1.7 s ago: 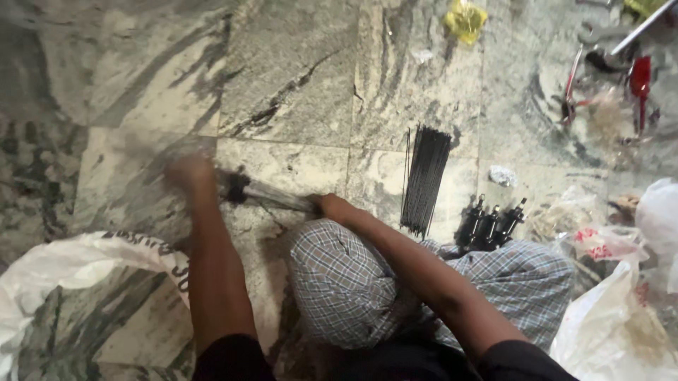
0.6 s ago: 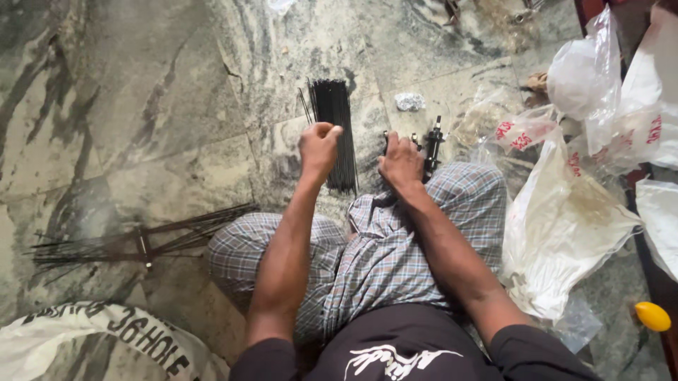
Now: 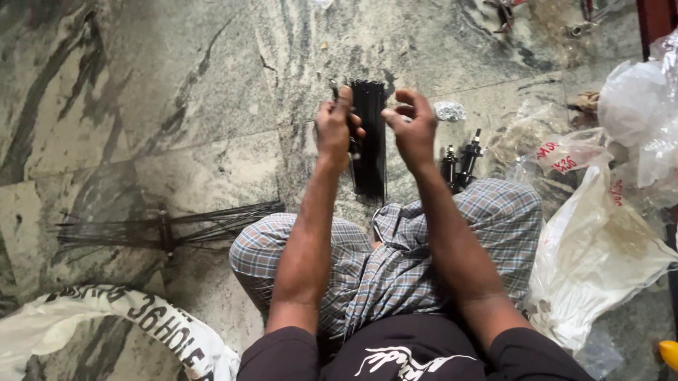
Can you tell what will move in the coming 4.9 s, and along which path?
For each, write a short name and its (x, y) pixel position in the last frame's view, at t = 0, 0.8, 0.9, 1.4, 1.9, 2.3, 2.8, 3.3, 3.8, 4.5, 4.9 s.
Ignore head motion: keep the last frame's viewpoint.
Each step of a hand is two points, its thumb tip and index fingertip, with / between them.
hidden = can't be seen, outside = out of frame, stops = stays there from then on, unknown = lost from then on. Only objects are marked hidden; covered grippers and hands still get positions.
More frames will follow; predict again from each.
black bicycle hub: (345, 120) (350, 115) (352, 115) (355, 111) (350, 112) (348, 110) (348, 105) (357, 107) (366, 98) (371, 115) (371, 116)
handful of black spokes: hidden hidden hidden (395, 117) (389, 119) (400, 110) (446, 110) (451, 99) (558, 97) (505, 97) (501, 100)
left hand: (345, 88)/(349, 106) (347, 99)/(356, 99) (349, 98)/(362, 98) (351, 97)/(362, 90) (349, 94)/(355, 88) (349, 92)/(355, 88) (349, 92)/(353, 91) (378, 103)/(369, 90) (389, 96)/(385, 85) (396, 117)/(389, 99) (396, 119)/(387, 100)
right hand: (383, 111)/(396, 89) (382, 136)/(390, 142) (385, 133)/(391, 138) (392, 127)/(390, 137) (377, 129)/(393, 131) (392, 126)/(393, 131) (432, 116)/(429, 111) (425, 126)/(423, 127) (471, 115)/(461, 111) (430, 113)/(428, 109) (423, 114)/(424, 109)

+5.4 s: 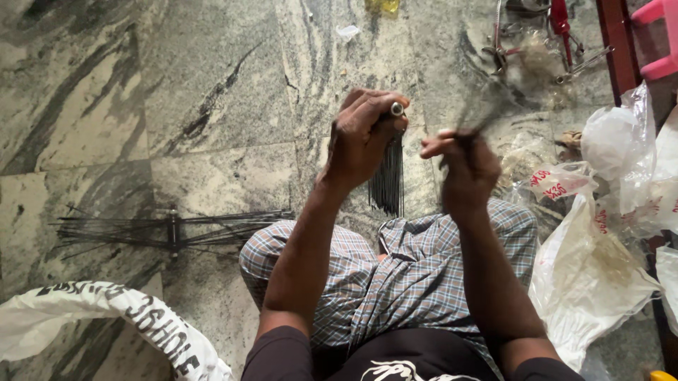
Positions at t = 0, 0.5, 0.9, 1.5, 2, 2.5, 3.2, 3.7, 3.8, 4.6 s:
handful of black spokes: (477, 125) (476, 110) (492, 138) (530, 111) (513, 123) (476, 120) (505, 127) (498, 128) (496, 130) (467, 125)
right hand: (444, 136)/(437, 134) (464, 138)/(459, 141) (456, 141)/(452, 137) (461, 120)/(455, 112) (427, 121)/(423, 119) (418, 125)/(420, 121) (429, 117)/(424, 116) (424, 122)/(426, 118) stops

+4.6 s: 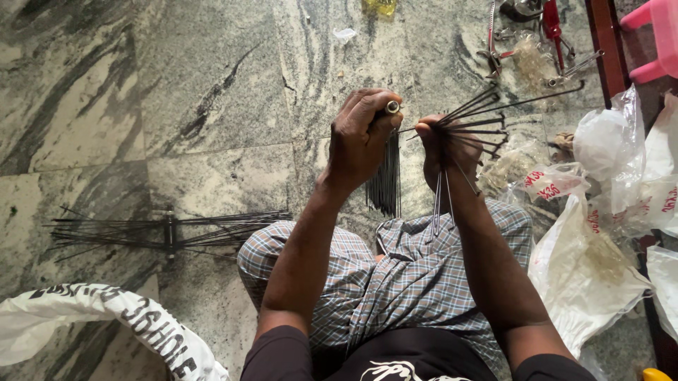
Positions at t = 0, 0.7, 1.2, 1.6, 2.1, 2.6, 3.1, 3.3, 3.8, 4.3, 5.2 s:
black bicycle hub: (386, 113) (379, 108) (360, 104) (369, 106) (368, 107) (368, 109) (372, 108) (368, 106) (361, 107) (362, 108) (367, 111)
handful of black spokes: (464, 129) (420, 133) (500, 117) (489, 122) (481, 121) (485, 127) (481, 125) (469, 124) (462, 97) (463, 98) (480, 107)
left hand: (397, 114)/(396, 99) (393, 106)/(396, 92) (381, 107)/(371, 90) (388, 108)/(381, 93) (387, 108)/(381, 92) (386, 109)/(381, 95) (391, 108)/(385, 94) (387, 107)/(382, 93) (380, 104)/(374, 93) (382, 108)/(375, 97) (385, 110)/(380, 100)
right hand: (419, 124)/(422, 126) (407, 132)/(413, 140) (460, 105)/(449, 108) (427, 109)/(427, 104) (415, 115)/(414, 111) (423, 116)/(417, 117) (415, 116)/(405, 115) (406, 118)/(400, 119) (445, 106)/(438, 112) (442, 128)/(436, 128) (449, 131)/(443, 132)

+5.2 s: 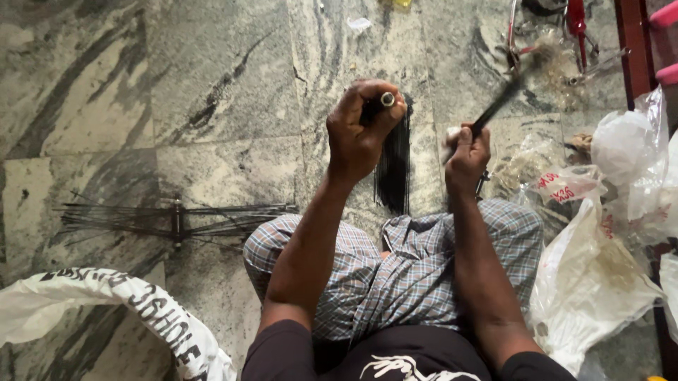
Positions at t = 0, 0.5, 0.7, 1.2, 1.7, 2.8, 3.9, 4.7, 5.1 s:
black bicycle hub: (379, 107) (388, 110) (386, 104) (385, 107) (383, 107) (391, 110) (390, 110) (394, 111) (384, 108)
handful of black spokes: (496, 105) (452, 108) (510, 101) (535, 138) (504, 156) (510, 145) (513, 137) (470, 122) (514, 140)
left hand: (398, 107)/(394, 96) (408, 108)/(402, 97) (406, 107)/(399, 96) (405, 109)/(399, 98) (404, 108)/(396, 96) (412, 114)/(410, 98) (409, 111)/(405, 92) (412, 112)/(410, 93) (397, 109)/(402, 91)
right hand: (462, 129)/(456, 129) (438, 134)/(434, 139) (467, 120)/(459, 115) (456, 126)/(450, 120) (435, 128)/(429, 118) (445, 121)/(441, 117) (461, 122)/(453, 114) (435, 117)/(433, 118) (461, 124)/(449, 116)

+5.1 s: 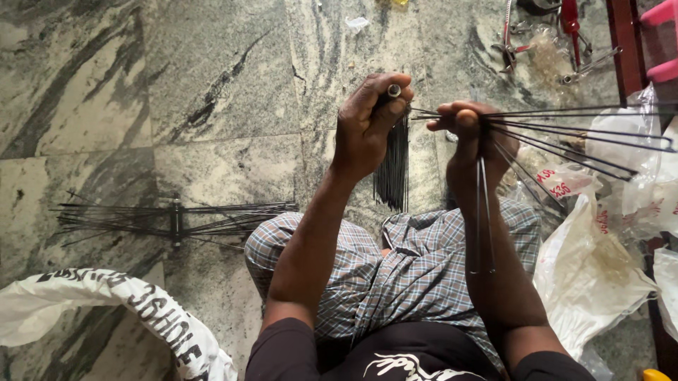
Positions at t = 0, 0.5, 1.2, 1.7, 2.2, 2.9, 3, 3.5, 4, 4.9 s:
handful of black spokes: (519, 131) (499, 124) (494, 116) (509, 112) (492, 123) (430, 152) (457, 124) (478, 121) (470, 120) (478, 130)
left hand: (401, 100)/(406, 81) (412, 105)/(416, 85) (412, 107)/(417, 88) (410, 109)/(405, 97) (407, 106)/(407, 85) (407, 101)/(407, 83) (405, 96)/(405, 76) (406, 101)/(407, 81) (408, 104)/(409, 81) (402, 106)/(393, 95)
right hand: (465, 115)/(453, 107) (449, 111)/(438, 105) (446, 106)/(437, 104) (463, 106)/(456, 100) (440, 112)/(431, 107) (418, 119)/(422, 119) (430, 109)/(426, 112) (446, 106)/(439, 101) (439, 103)/(434, 102) (444, 108)/(435, 105)

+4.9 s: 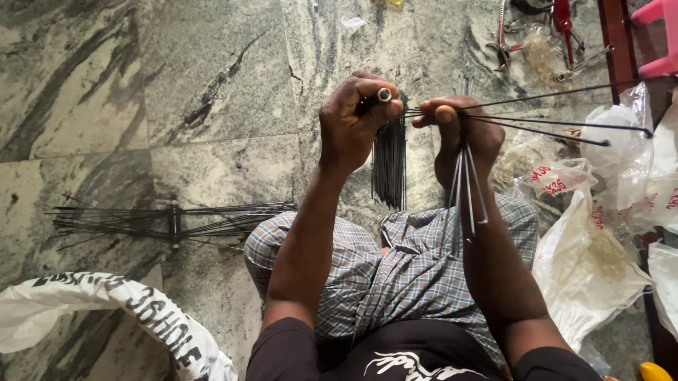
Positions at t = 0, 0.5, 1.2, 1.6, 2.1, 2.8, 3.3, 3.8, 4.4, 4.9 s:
black bicycle hub: (376, 102) (377, 103) (388, 109) (387, 103) (390, 105) (393, 108) (396, 111) (398, 113) (396, 111) (394, 109)
handful of black spokes: (475, 129) (433, 130) (454, 153) (513, 148) (472, 149) (489, 142) (449, 141) (512, 141) (502, 132) (487, 134)
left hand: (399, 107)/(391, 95) (398, 106)/(393, 93) (410, 114)/(404, 97) (407, 104)/(402, 91) (412, 110)/(406, 95) (415, 115)/(411, 98) stops
right hand: (441, 108)/(432, 105) (405, 117)/(404, 116) (441, 146)/(438, 147) (496, 115)/(480, 110) (428, 101)/(427, 104) (463, 90)/(452, 87) (433, 97)/(430, 98) (487, 91)/(470, 90) (466, 76)/(454, 77) (454, 78)/(448, 96)

